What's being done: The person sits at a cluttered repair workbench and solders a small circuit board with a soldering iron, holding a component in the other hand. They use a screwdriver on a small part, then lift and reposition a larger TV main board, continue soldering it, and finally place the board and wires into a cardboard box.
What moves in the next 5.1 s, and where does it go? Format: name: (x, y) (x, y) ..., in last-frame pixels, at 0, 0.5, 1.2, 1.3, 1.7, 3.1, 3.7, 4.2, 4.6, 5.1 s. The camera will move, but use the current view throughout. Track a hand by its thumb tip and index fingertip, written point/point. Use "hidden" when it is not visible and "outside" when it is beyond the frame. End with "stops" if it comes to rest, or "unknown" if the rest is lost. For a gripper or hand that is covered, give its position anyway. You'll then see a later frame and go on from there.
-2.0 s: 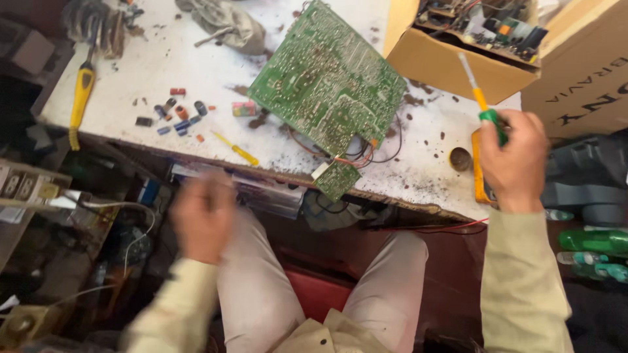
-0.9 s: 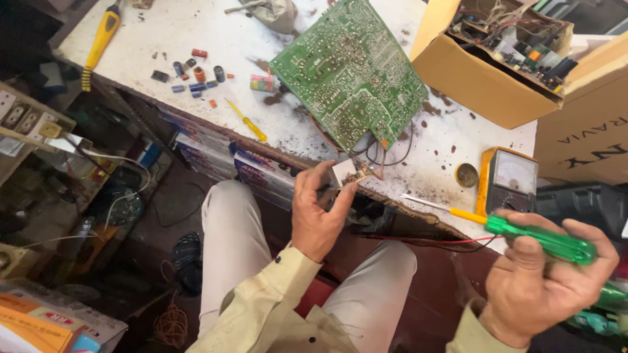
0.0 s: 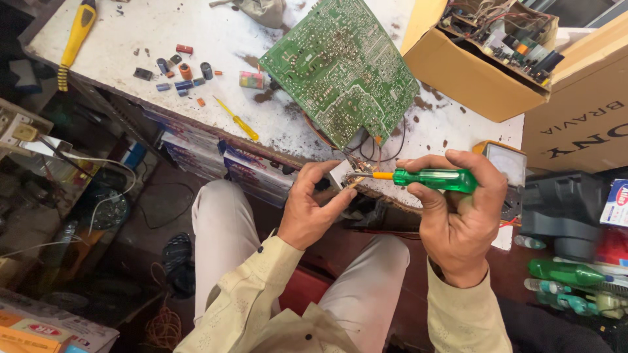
green-handled screwdriver: (404, 177) (394, 171) (402, 178) (406, 180) (396, 177) (398, 175) (396, 169) (380, 176) (383, 179) (384, 174)
left hand: (351, 194)/(341, 164) (351, 198)/(342, 165) (360, 196)/(357, 167) (362, 193)/(356, 162) (369, 190)/(354, 169) (369, 185)/(351, 173) (362, 183)/(353, 164) (351, 183)/(346, 165) stops
right hand: (413, 184)/(453, 160) (395, 175)/(419, 139) (476, 186)/(444, 182) (488, 205)/(457, 192) (467, 195)/(442, 186) (432, 190)/(429, 175) (419, 171)/(429, 151) (401, 187)/(396, 162) (409, 185)/(389, 168) (390, 171)/(381, 162)

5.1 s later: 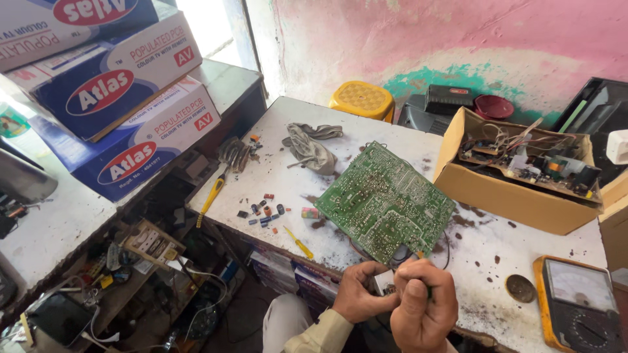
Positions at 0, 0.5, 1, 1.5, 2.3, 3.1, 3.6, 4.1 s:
green-handled screwdriver: (408, 284) (407, 279) (411, 276) (407, 281) (413, 283) (421, 287) (417, 294) (419, 286)
left hand: (400, 296)/(394, 278) (404, 298)/(395, 281) (407, 302)/(400, 285) (408, 300)/(401, 284) (405, 308)/(398, 289) stops
right hand: (414, 281)/(407, 273) (429, 262)/(411, 256) (429, 265)/(419, 267) (430, 269)/(420, 280) (425, 286)/(427, 266) (436, 296)/(441, 267) (441, 305)/(431, 282) (433, 301)/(436, 269)

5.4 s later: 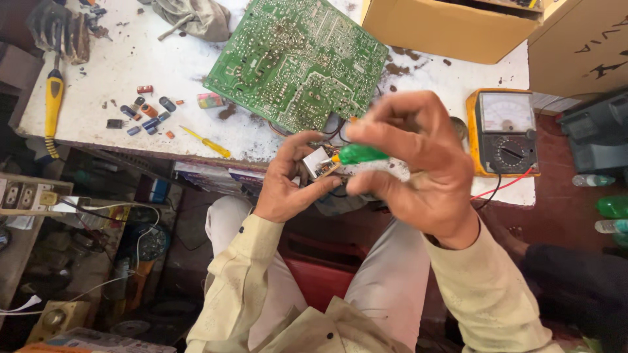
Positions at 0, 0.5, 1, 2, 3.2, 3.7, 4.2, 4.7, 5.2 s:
green-handled screwdriver: (350, 155) (367, 147) (364, 143) (427, 65) (428, 85) stops
yellow soldering iron: (54, 88) (54, 88) (54, 88) (54, 88) (61, 107) (395, 213) (480, 218) (440, 217) (427, 213)
left hand: (336, 184)/(321, 141) (315, 170)/(323, 157) (321, 168)/(326, 160) (313, 136)/(306, 128) (67, 161)/(61, 163) (348, 271)/(341, 261) (314, 179)/(314, 153) (310, 177)/(306, 166) (313, 182)/(307, 169)
right hand: (355, 165)/(360, 121) (334, 157)/(345, 128) (343, 155)/(355, 121) (423, 72)/(431, 58) (382, 188)/(382, 177) (357, 243)/(374, 242) (523, 259)/(494, 226) (479, 261)/(459, 219) (460, 256)/(446, 215)

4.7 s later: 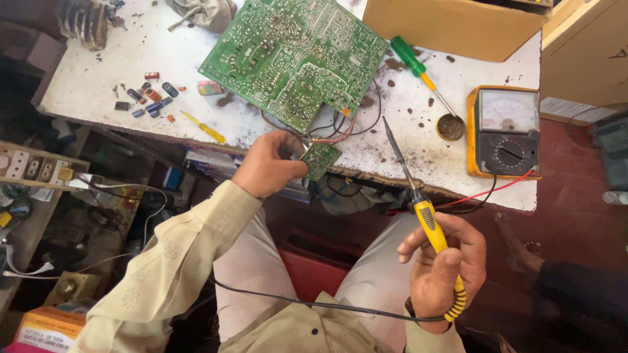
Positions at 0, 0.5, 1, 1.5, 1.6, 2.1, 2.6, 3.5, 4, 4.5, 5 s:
yellow soldering iron: (425, 214) (412, 208) (423, 218) (378, 209) (384, 215) (387, 227) (382, 226) stops
right hand: (457, 259)/(445, 216) (438, 253)/(432, 212) (452, 242)/(433, 210) (390, 224)/(389, 195) (399, 225)/(390, 204) (403, 231)/(392, 220) (397, 225)/(383, 217) (387, 232)/(377, 226) (393, 227)/(381, 220) stops

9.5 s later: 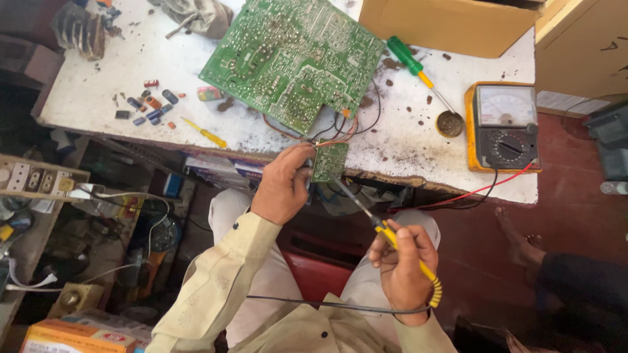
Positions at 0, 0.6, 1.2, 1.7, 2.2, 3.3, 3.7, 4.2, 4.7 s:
yellow soldering iron: (387, 231) (384, 222) (381, 222) (386, 231) (377, 233) stops
left hand: (304, 170)/(313, 150) (302, 171)/(312, 152) (305, 170)/(313, 153) (305, 169)/(312, 155) (303, 172)/(310, 154) (302, 175)/(315, 154) (304, 176)/(312, 163) stops
right hand: (403, 231)/(390, 227) (399, 217)/(387, 225) (389, 217)/(384, 223) (404, 231)/(390, 228) (392, 237)/(381, 232) (387, 240)/(377, 232) (394, 238)/(381, 231) (386, 237)/(376, 232) (385, 239)/(376, 229)

